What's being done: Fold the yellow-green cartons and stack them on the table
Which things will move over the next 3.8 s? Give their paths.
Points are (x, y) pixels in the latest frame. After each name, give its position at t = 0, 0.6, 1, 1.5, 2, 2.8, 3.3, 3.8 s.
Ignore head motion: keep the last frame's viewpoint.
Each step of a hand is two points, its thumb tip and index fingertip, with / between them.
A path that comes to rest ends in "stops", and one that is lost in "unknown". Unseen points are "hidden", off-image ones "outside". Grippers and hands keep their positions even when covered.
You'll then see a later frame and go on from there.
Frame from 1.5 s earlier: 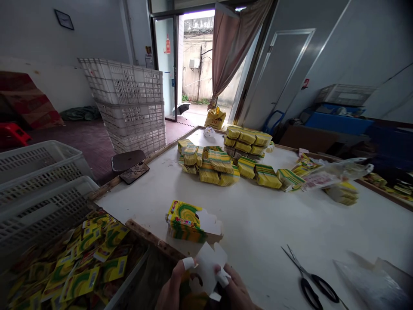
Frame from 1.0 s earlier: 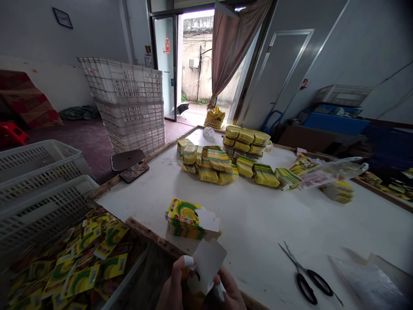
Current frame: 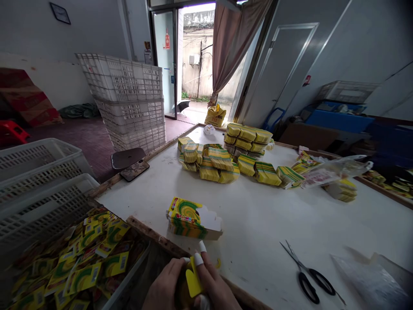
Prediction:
yellow-green carton: (188, 286) (193, 282) (191, 277) (179, 267) (178, 257) (184, 260) (144, 255) hidden
left hand: (189, 298)/(192, 263) (195, 304)/(195, 264) (186, 293)/(192, 259) (182, 277)/(179, 246) (170, 251)/(164, 240) (178, 256)/(173, 246) (136, 244)/(131, 243) (149, 249)/(144, 240)
right hand: (195, 291)/(194, 255) (202, 305)/(193, 285) (200, 293)/(188, 266) (190, 278)/(182, 250) (194, 270)/(189, 262) (201, 267)/(202, 233) (201, 243)/(204, 220) (202, 225)/(198, 208)

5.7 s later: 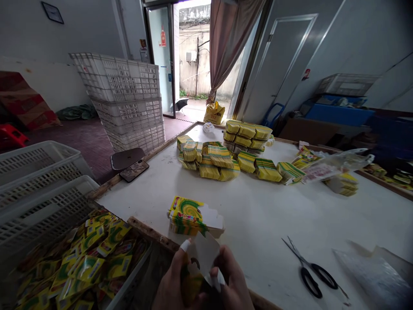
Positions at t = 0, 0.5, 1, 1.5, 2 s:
yellow-green carton: (197, 271) (197, 279) (204, 284) (197, 280) (195, 286)

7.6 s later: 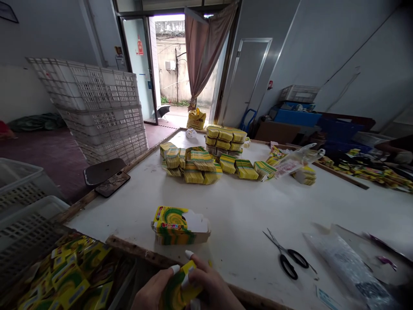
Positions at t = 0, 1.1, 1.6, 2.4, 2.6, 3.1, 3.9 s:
yellow-green carton: (176, 219) hidden hidden (168, 258) (173, 255) (169, 285) (179, 257)
right hand: outside/(182, 288) (164, 257)/(168, 229) unknown

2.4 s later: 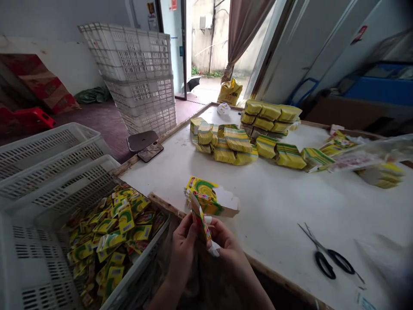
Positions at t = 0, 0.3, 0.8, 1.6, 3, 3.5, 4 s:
yellow-green carton: (201, 221) (205, 220) (202, 242) (211, 223) (224, 227) (225, 223) (229, 224)
left hand: (197, 219)/(200, 210) (199, 221)/(203, 218) (180, 220)/(200, 214) (218, 235)/(201, 211) (215, 224)/(222, 220) (214, 225)/(220, 211) (222, 233)/(224, 207)
right hand: (206, 241)/(202, 221) (213, 236)/(209, 229) (219, 250)/(214, 247) (231, 239)/(234, 225) (234, 232)/(236, 233) (236, 233)/(235, 231) (241, 229)/(233, 223)

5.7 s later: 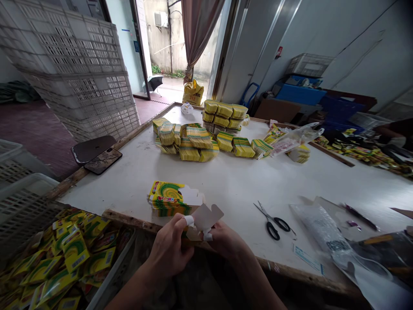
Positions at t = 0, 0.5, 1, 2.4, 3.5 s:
left hand: (185, 241)/(191, 221) (193, 241)/(191, 212) (184, 240)/(185, 216) (181, 239)/(186, 216) (110, 242)/(102, 233)
right hand: (201, 238)/(192, 219) (197, 243)/(192, 212) (204, 233)/(201, 210) (204, 234)/(192, 227) (184, 202)/(178, 191)

